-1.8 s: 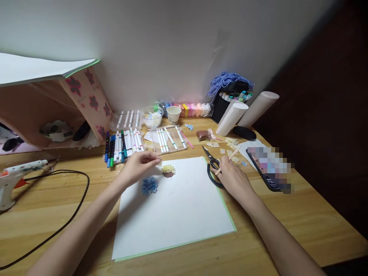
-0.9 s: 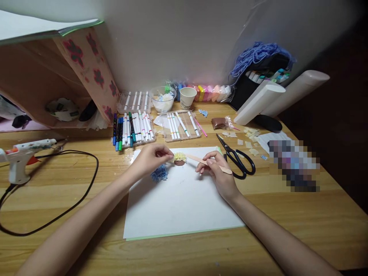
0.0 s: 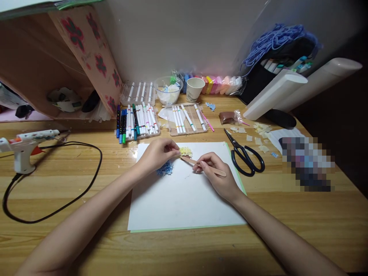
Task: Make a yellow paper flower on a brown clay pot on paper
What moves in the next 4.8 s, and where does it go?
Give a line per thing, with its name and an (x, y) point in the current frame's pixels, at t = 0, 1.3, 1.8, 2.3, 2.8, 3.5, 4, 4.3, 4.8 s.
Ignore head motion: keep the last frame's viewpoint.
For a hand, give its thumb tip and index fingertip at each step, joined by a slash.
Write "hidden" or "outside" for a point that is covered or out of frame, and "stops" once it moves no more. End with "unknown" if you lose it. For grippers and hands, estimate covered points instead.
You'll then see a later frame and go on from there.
wooden sculpting stick: (204, 166) (188, 144) (192, 145) (188, 145) (190, 144) (328, 133) (308, 127) (302, 130) (278, 136)
left hand: (178, 150)/(178, 151) (170, 141)/(169, 146) (171, 141)/(168, 146) (171, 141)/(168, 147) (170, 142)/(168, 146) (224, 127)/(219, 130) (238, 123)/(237, 125) (239, 121)/(235, 125) (259, 125)/(248, 132)
right hand: (201, 163)/(199, 164) (176, 141)/(185, 151) (183, 141)/(187, 154) (178, 143)/(186, 153) (182, 141)/(187, 153) (311, 123)/(292, 123) (305, 124)/(283, 124) (299, 125)/(277, 125) (264, 132)/(262, 131)

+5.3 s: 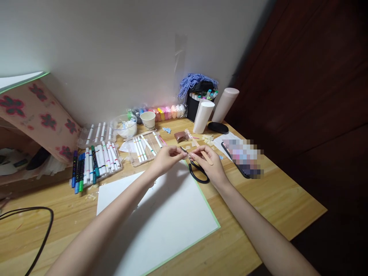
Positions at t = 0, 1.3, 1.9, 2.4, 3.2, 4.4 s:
wooden sculpting stick: (203, 152) (175, 170) stops
small yellow paper piece: (188, 154) (183, 139) (178, 138) (181, 140) stops
left hand: (190, 153)/(185, 158) (182, 139)/(182, 140) (178, 137)/(177, 140) (181, 138)/(180, 143) stops
right hand: (192, 155)/(194, 154) (221, 149)/(196, 172) (215, 151)/(188, 173) (202, 167)/(185, 178) (194, 170)/(187, 179) (191, 171)/(186, 179)

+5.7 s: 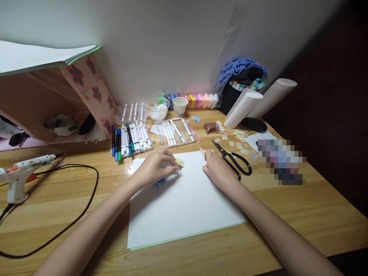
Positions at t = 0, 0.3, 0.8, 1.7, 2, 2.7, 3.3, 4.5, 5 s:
wooden sculpting stick: (203, 154) (204, 148) (192, 159) (188, 137) (191, 129) (182, 134) (186, 131) (202, 161) (203, 161)
small yellow paper piece: (180, 166) (180, 167) (184, 170) (171, 151) (171, 149) (173, 153) (173, 153) (182, 166) (180, 165)
left hand: (179, 168)/(177, 169) (179, 166)/(178, 169) (183, 169)/(182, 173) (170, 149)/(169, 153) (170, 147)/(169, 151) (170, 151)/(171, 154) (171, 151)/(172, 154) (180, 164)/(179, 165) (177, 161)/(177, 162)
right hand: (210, 165)/(205, 160) (204, 160)/(197, 161) (186, 170)/(187, 172) (189, 155)/(188, 143) (192, 134)/(188, 142) (185, 140)/(184, 150) (194, 136)/(189, 144) (198, 165)/(194, 167) (199, 166)/(195, 166)

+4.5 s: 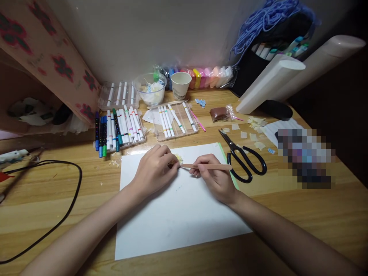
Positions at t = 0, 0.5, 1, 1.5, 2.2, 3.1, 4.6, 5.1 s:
wooden sculpting stick: (206, 166) (199, 169) (199, 170) (202, 166) (196, 168) (184, 188) outside hidden
left hand: (177, 163)/(176, 163) (173, 159)/(173, 160) (178, 164)/(178, 165) (177, 163)/(177, 165) (167, 149)/(168, 154) (159, 145)/(161, 151) (220, 130)/(215, 133) (240, 122)/(235, 123)
right hand: (199, 166)/(195, 168) (200, 167)/(195, 167) (201, 167)/(196, 169) (197, 168)/(193, 168) (196, 168)/(191, 167) (188, 160)/(185, 166) (264, 128)/(253, 129) (280, 124)/(272, 130)

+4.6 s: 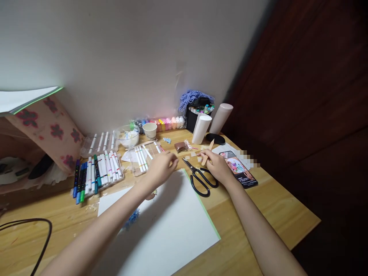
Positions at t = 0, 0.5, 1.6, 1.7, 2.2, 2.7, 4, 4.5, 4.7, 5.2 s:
black scissors: (198, 176) (198, 176) (195, 174) (200, 163) (209, 164) (209, 165) (193, 180) stops
wooden sculpting stick: (208, 153) (215, 150) (177, 179) stops
small yellow paper piece: hidden hidden (181, 149) (181, 150) (193, 169) (194, 171) (183, 155) stops
left hand: (177, 160)/(176, 163) (195, 152)/(193, 153) (182, 152)/(179, 146) (183, 154)/(180, 146) (192, 171)/(195, 159) (191, 170)/(197, 159) (182, 156)/(180, 160) stops
right hand: (203, 155)/(199, 156) (207, 152)/(206, 155) (200, 178)/(202, 176) (199, 171)/(202, 172) (194, 166)/(202, 167) (194, 168)/(200, 168) (200, 174)/(184, 190) (202, 178)/(185, 189) (200, 180)/(186, 190) (191, 184)/(184, 190)

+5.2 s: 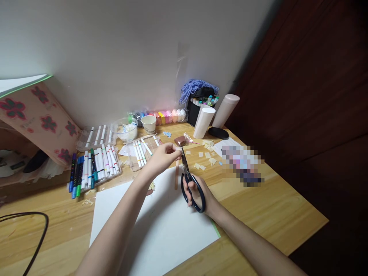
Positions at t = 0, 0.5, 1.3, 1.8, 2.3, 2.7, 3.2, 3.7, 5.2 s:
black scissors: (190, 180) (188, 179) (192, 181) (190, 180) (199, 174) (195, 171) (162, 181) stops
wooden sculpting stick: (177, 176) (177, 176) (177, 176) (177, 176) (177, 176) (177, 176) (177, 176) (174, 183) (172, 190)
small yellow paper piece: (182, 150) (183, 152) (182, 153) (183, 152) (184, 153) (172, 147) (137, 181) (148, 190) (154, 194)
left hand: (184, 152)/(181, 156) (182, 152)/(181, 159) (181, 152)/(180, 158) (182, 154)/(180, 160) (184, 151)/(182, 159) (171, 145)/(170, 149) (139, 177)/(140, 179) (145, 187)/(147, 190) (152, 191)/(155, 192)
right hand: (190, 183)/(183, 188) (202, 181)/(183, 188) (199, 184)/(182, 188) (199, 183)/(183, 189) (200, 173)/(189, 181) (197, 170)/(204, 172) (187, 174)/(185, 173) (173, 180)/(177, 181) (171, 188)/(168, 193)

